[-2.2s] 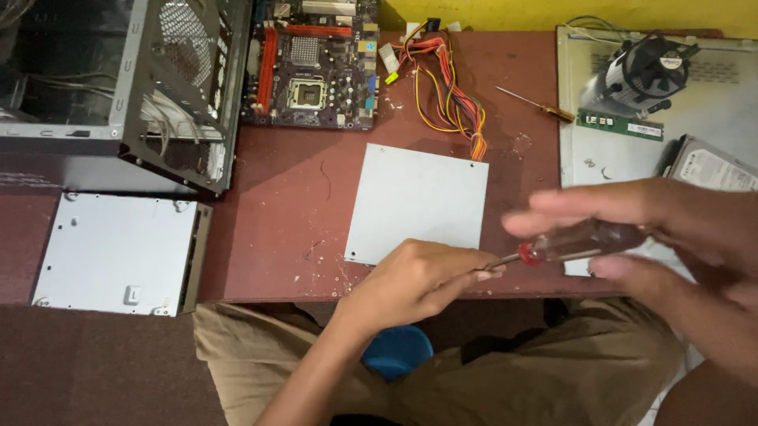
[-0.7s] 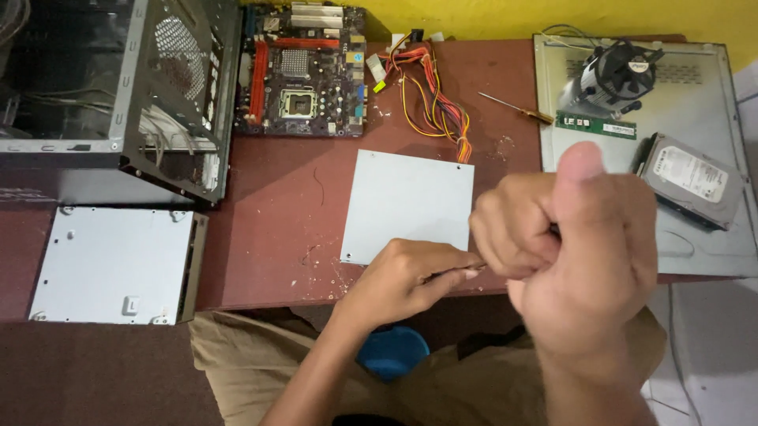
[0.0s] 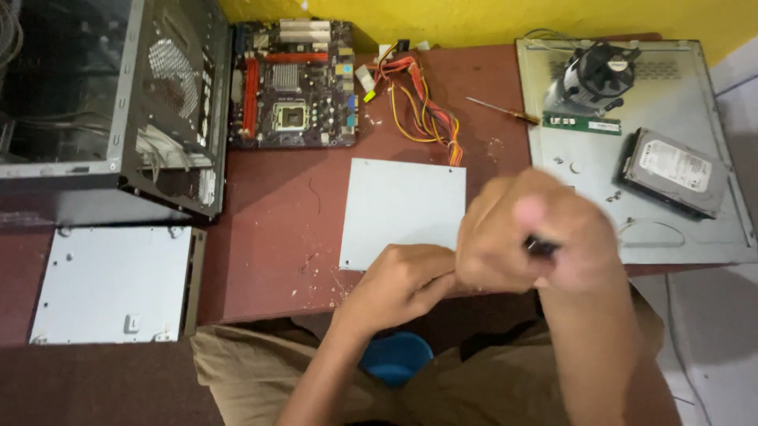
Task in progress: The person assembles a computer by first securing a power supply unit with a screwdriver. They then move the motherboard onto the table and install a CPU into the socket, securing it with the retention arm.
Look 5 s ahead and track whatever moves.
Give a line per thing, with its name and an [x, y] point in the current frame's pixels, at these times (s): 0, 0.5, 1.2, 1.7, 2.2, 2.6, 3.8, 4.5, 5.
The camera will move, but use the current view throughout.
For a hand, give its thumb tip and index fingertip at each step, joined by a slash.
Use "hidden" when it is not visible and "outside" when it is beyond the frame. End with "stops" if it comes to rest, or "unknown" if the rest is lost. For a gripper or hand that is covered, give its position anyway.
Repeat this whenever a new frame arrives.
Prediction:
long screwdriver with clear and red handle: [535, 246] [484, 248] [499, 235] [528, 251] [505, 240] [680, 253] hidden [398, 90] [347, 99]
left hand: [464, 273]/[458, 279] [468, 273]/[473, 253] [459, 273]/[463, 272] [468, 282]/[474, 266] [468, 280]/[475, 271] [500, 270]/[512, 234] [267, 236]/[275, 236] [282, 251]/[298, 287] [298, 268]/[323, 274]
right hand: [525, 204]/[551, 272] [568, 194]/[508, 232] [468, 229]/[504, 225] [499, 197]/[565, 233] [504, 235]/[521, 217] [594, 312]/[627, 333] unknown

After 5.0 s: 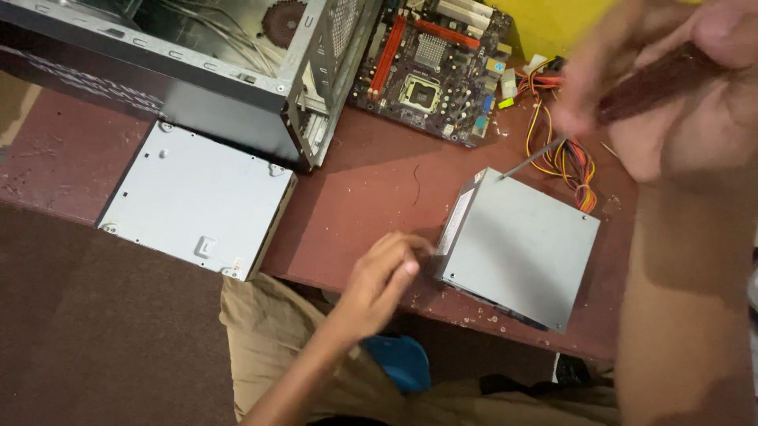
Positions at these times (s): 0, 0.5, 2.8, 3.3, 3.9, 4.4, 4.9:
long screwdriver with clear and red handle: [592, 121] [582, 115] hidden hidden [600, 280] [578, 272] [501, 264]
grey power supply unit with cables: [519, 248] [510, 246] [494, 238] [504, 239] [498, 238] [501, 241] [495, 236]
left hand: [415, 262]/[425, 274] [443, 294]/[430, 303] [509, 363]/[518, 327] [430, 277]/[443, 244] [425, 271]/[439, 254] [428, 273]/[444, 257] [429, 272]/[446, 258]
right hand: [702, 20]/[626, 92] [685, 21]/[670, 83] unknown

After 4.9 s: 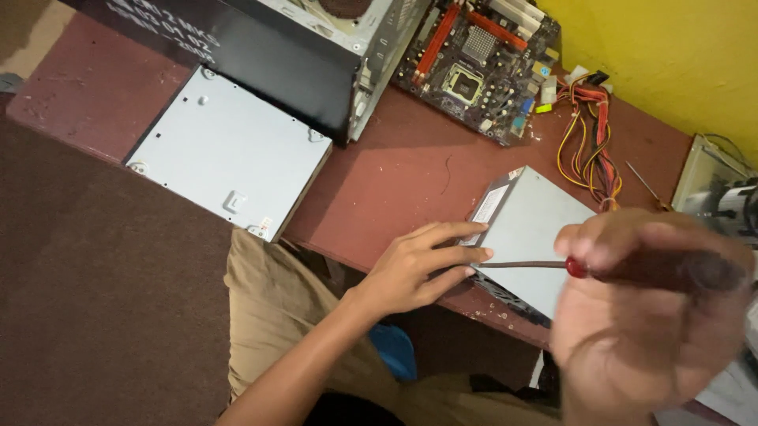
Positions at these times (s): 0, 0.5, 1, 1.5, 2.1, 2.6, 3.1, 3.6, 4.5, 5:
long screwdriver with clear and red handle: [577, 266] [593, 255] [588, 264] [579, 256] [569, 258] [583, 261] [584, 257] [584, 265] [640, 340] [676, 349]
grey power supply unit with cables: [539, 243] [543, 249] [545, 253] [555, 263] [557, 264] [559, 266] [560, 267] [559, 268] [514, 268] [533, 269]
left hand: [469, 267]/[487, 256] [470, 268]/[487, 255] [470, 271]/[487, 258] [507, 272]/[513, 261] [515, 277]/[535, 260] [523, 292]/[535, 260] [519, 294]/[535, 249] [521, 283]/[536, 258] [492, 327]/[520, 244] [498, 311]/[458, 280]
right hand: [711, 278]/[653, 240] [632, 251]/[642, 195] [631, 199]/[719, 300] [655, 252]/[670, 145] [651, 249]/[623, 187] [588, 249]/[690, 216] [568, 232]/[633, 215] [583, 243]/[635, 219] outside/[696, 339] [688, 302]/[613, 314]

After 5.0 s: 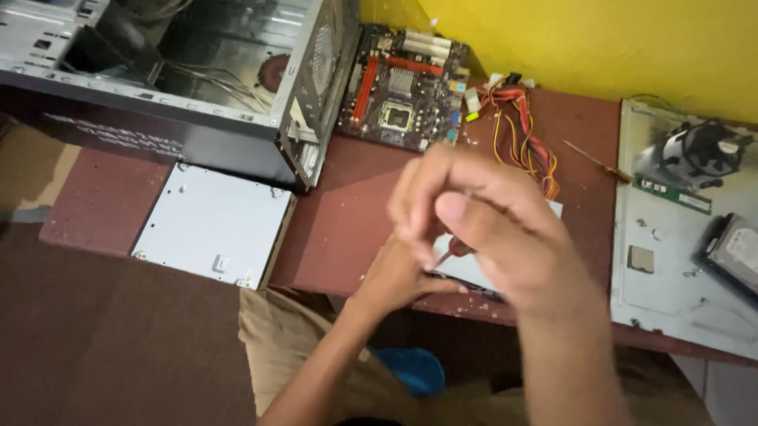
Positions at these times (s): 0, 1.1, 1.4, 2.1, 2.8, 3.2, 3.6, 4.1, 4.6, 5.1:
long screwdriver with clear and red handle: [456, 247] [554, 253] [520, 263] [737, 341] [626, 336] [613, 322] [595, 288] [590, 271] [595, 233] [595, 233]
grey power supply unit with cables: [486, 243] [486, 250] [496, 240] [507, 251] [466, 260] [512, 243] [550, 238] [579, 153] [590, 102] [589, 96]
small screwdriver with amber handle: [600, 163] [600, 163] [600, 163] [600, 163] [600, 163] [600, 163] [600, 163] [600, 163] [602, 157] [616, 172]
left hand: [464, 289]/[424, 270] [477, 298]/[464, 224] [476, 302]/[468, 222] [445, 275]/[447, 225] [404, 294]/[402, 241] [482, 302]/[461, 231] [517, 296]/[490, 226] [545, 204]/[514, 134] [554, 143]/[548, 86] [528, 131]/[512, 71]
right hand: [440, 209]/[419, 237] [565, 229]/[567, 272] [574, 214]/[567, 278] outside [723, 361]/[718, 353] [656, 338]/[621, 333] [600, 301]/[594, 298] [585, 287]/[592, 272] [600, 170]/[613, 150] [629, 208]/[637, 191]

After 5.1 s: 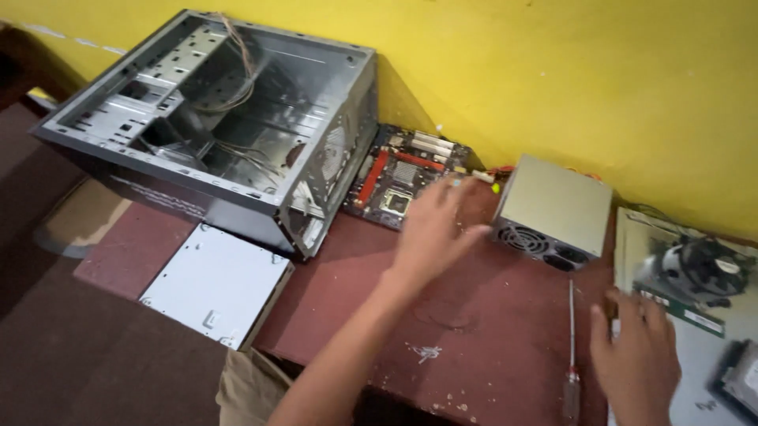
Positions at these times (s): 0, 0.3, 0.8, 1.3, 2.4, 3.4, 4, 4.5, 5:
purple motherboard: [403, 175] [403, 185] [400, 255] [411, 321] [416, 323] [414, 323] [411, 321] stops
left hand: [490, 228]/[475, 178] [421, 258]/[409, 214] [428, 358]/[416, 296] [419, 369]/[414, 340] [441, 326]/[425, 272] [432, 327]/[436, 321] [428, 333]/[428, 335] [437, 341]/[432, 354] [440, 349]/[437, 361]
right hand: [598, 311]/[608, 295] [532, 352]/[541, 337] [540, 348]/[545, 337] [569, 351]/[575, 345] [488, 348]/[497, 319] [480, 343]/[482, 307] [476, 347]/[475, 312] [472, 351]/[477, 321] [615, 362]/[633, 356]

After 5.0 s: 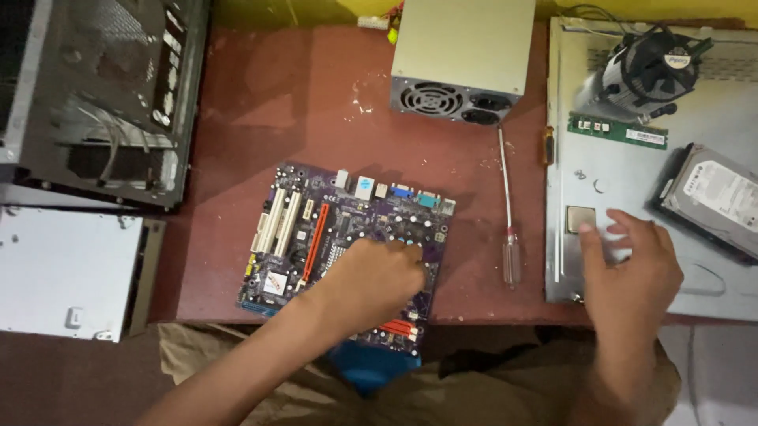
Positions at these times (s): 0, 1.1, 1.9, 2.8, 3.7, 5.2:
purple motherboard: [347, 257] [356, 257] [348, 256] [346, 260] [357, 255] [366, 263]
square silver CPU chip: [580, 219] [585, 239] [387, 271] [396, 260] stops
left hand: [395, 272]/[395, 285] [410, 237]/[408, 239] [403, 231]/[403, 236] [403, 229]/[402, 235] [390, 269]/[381, 277] [412, 291]/[383, 262]
right hand: [588, 227]/[607, 214] [601, 233]/[613, 225] [409, 266]/[407, 262] [410, 277]/[399, 262] [437, 267]/[417, 273] [447, 277]/[423, 284]

